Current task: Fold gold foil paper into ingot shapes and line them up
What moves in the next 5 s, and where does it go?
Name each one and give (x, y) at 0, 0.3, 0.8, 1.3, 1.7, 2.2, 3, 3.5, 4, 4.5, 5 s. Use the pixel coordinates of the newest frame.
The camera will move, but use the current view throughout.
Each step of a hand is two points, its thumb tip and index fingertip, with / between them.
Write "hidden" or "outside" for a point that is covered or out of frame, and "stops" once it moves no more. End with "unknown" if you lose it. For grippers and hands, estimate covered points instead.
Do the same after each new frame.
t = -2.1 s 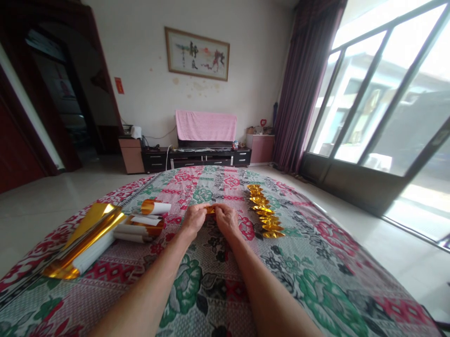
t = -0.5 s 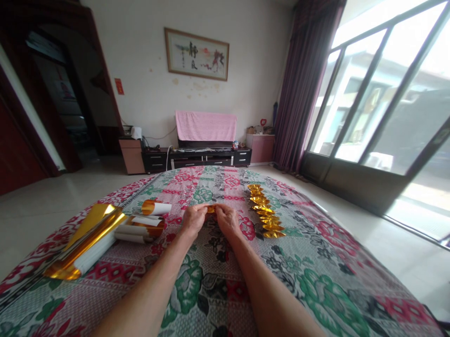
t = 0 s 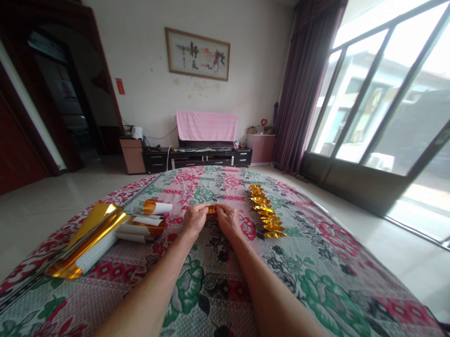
right hand: (219, 206)/(212, 207) (219, 207)/(211, 207) (218, 207)/(211, 207) (218, 206)/(211, 205) (218, 206)/(211, 205) (218, 206)/(211, 206) (218, 207)/(211, 206) (216, 209)/(212, 207) (215, 208)/(212, 208) (218, 205)/(217, 198) (221, 206)/(216, 202)

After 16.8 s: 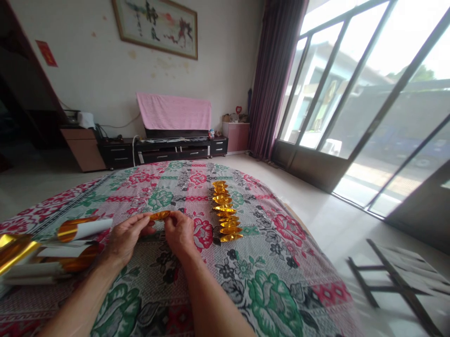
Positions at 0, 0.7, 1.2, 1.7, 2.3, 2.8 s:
right hand: (169, 217)/(163, 216) (172, 218)/(167, 210) (171, 219)/(166, 212) (167, 220)/(170, 206) (168, 219)/(164, 212) (170, 215)/(164, 212)

